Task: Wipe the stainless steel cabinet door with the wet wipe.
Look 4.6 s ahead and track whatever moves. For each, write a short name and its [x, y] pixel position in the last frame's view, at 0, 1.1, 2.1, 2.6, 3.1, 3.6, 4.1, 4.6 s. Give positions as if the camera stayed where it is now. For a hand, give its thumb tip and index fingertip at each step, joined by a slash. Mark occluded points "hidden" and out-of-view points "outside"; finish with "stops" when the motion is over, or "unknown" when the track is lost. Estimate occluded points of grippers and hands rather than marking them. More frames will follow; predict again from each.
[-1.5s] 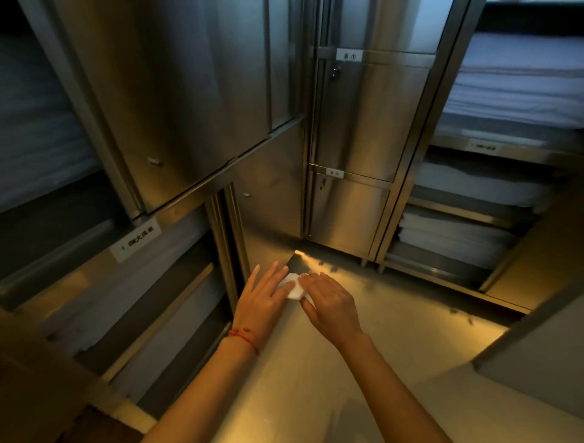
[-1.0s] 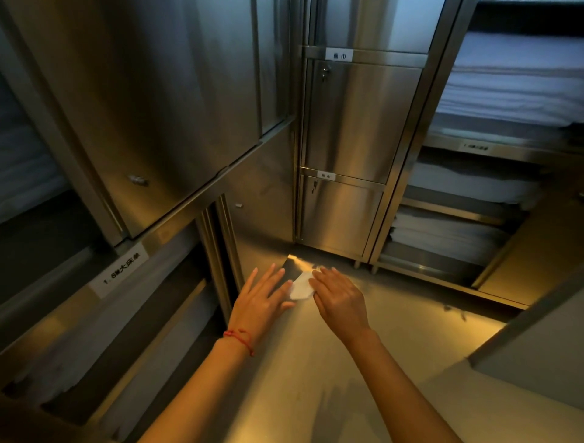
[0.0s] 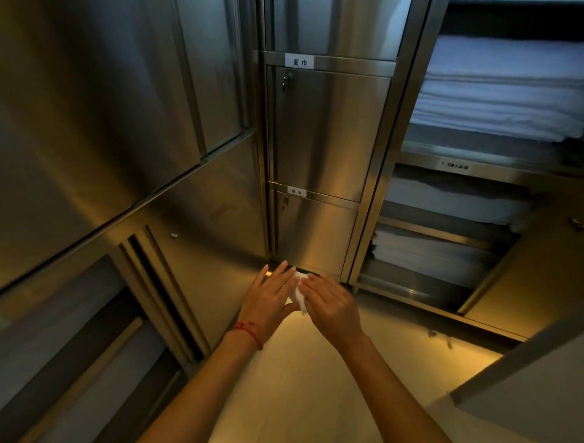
white wet wipe: [297, 290] [284, 217] [301, 184] [295, 183] [283, 186] [282, 192] [278, 207] [276, 216]
left hand: [290, 322]/[291, 287] [275, 236]/[281, 216] [298, 198]/[300, 183] [291, 197]/[294, 183] [280, 198]/[283, 185] [278, 202]/[280, 190] [276, 215]/[276, 206] [277, 216]/[276, 214]
right hand: [301, 301]/[301, 285] [287, 228]/[287, 213] [303, 190]/[302, 181] [297, 188]/[295, 178] [285, 191]/[283, 181] [284, 196]/[282, 187] [282, 210]/[278, 203] [280, 218]/[278, 214]

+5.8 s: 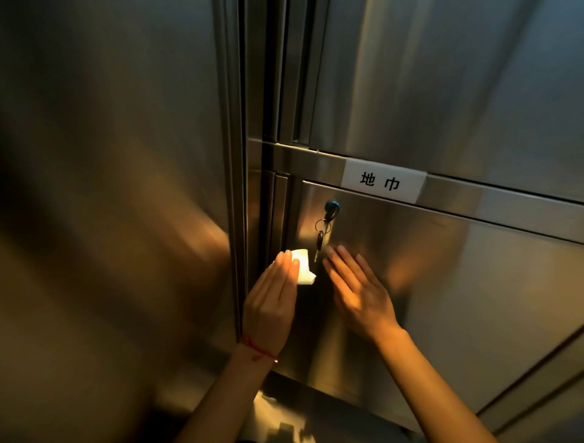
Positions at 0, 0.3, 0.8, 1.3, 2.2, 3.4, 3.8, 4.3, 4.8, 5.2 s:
white wet wipe: [299, 268] [298, 250] [294, 231] [290, 212] [288, 220] [288, 206] [287, 208] [286, 223] [285, 237] [283, 248]
left hand: [297, 282]/[292, 261] [298, 262]/[294, 242] unknown
right hand: [341, 278]/[328, 255] [335, 282]/[325, 253] [335, 284]/[325, 254] [336, 284]/[327, 254] [328, 267]/[322, 241] [328, 266]/[323, 238] [327, 265]/[321, 238] [327, 265]/[322, 238] [326, 279]/[320, 253] [324, 279]/[320, 254]

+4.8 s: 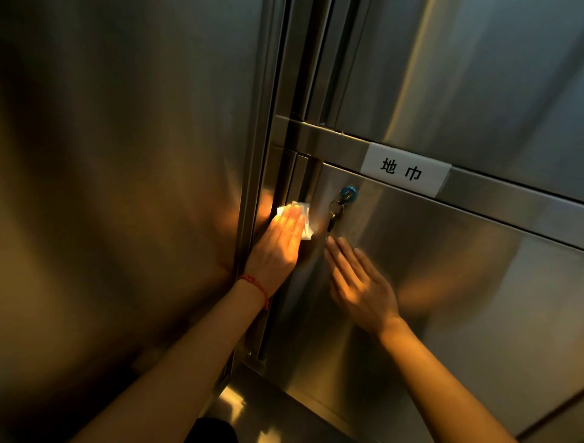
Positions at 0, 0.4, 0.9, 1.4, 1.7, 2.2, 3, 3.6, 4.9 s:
white wet wipe: [296, 220] [292, 233] [289, 244] [288, 250] [290, 240] [289, 243] [283, 265] [278, 287] [279, 259]
left hand: [291, 233]/[302, 215] [288, 244]/[297, 226] [285, 255]/[295, 238] [286, 261]/[296, 243] [286, 251]/[295, 233] [286, 253]/[296, 236] [280, 272]/[292, 259] [275, 294]/[285, 279] [278, 279]/[284, 259]

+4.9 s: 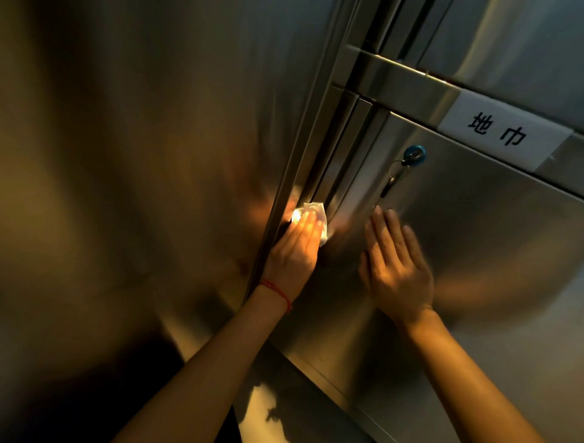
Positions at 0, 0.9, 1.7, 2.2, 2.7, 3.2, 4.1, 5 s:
white wet wipe: [310, 222] [306, 231] [294, 261] [297, 255] [301, 247] [307, 233] [312, 225] [318, 212]
left hand: [305, 244]/[316, 223] [308, 246]/[319, 234] [294, 279]/[305, 267] [295, 277]/[306, 258] [300, 264]/[309, 250] [306, 246]/[317, 233] [305, 251]/[317, 228] [313, 236]/[325, 213]

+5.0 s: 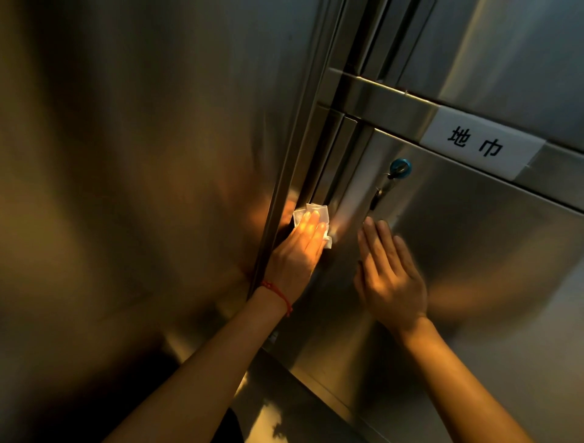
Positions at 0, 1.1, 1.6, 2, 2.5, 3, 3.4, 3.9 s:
white wet wipe: [312, 225] [320, 212] [315, 219] [309, 234] [304, 241] [299, 256] [294, 269] [285, 288]
left hand: [308, 248]/[318, 225] [325, 239]/[325, 210] [318, 241]/[324, 218] [308, 247]/[318, 231] [304, 250]/[314, 240] [301, 269]/[309, 255] [292, 287]/[303, 269] [283, 307]/[293, 291]

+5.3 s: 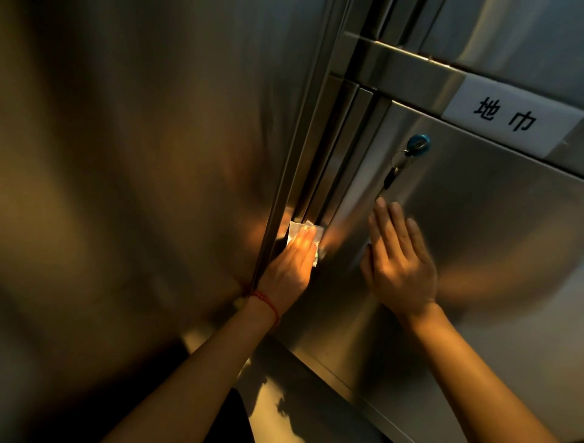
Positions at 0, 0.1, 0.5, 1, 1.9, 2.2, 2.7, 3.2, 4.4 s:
white wet wipe: [305, 240] [308, 233] [320, 203] [339, 165] [346, 154] [339, 168] [332, 193] [337, 205] [422, 176]
left hand: [300, 255]/[311, 239] [305, 244]/[316, 231] [323, 218]/[333, 203] [342, 180]/[349, 165] [348, 173]/[356, 160] [344, 188]/[354, 177] [331, 215]/[343, 191] [333, 227]/[341, 206] [427, 203]/[436, 178]
right hand: [367, 238]/[375, 208] [368, 238]/[375, 208] [369, 239]/[375, 208] [369, 239]/[374, 207] [371, 239]/[375, 207] [371, 240]/[376, 208] [372, 242]/[376, 208] [365, 251]/[376, 207] [482, 232]/[474, 188]

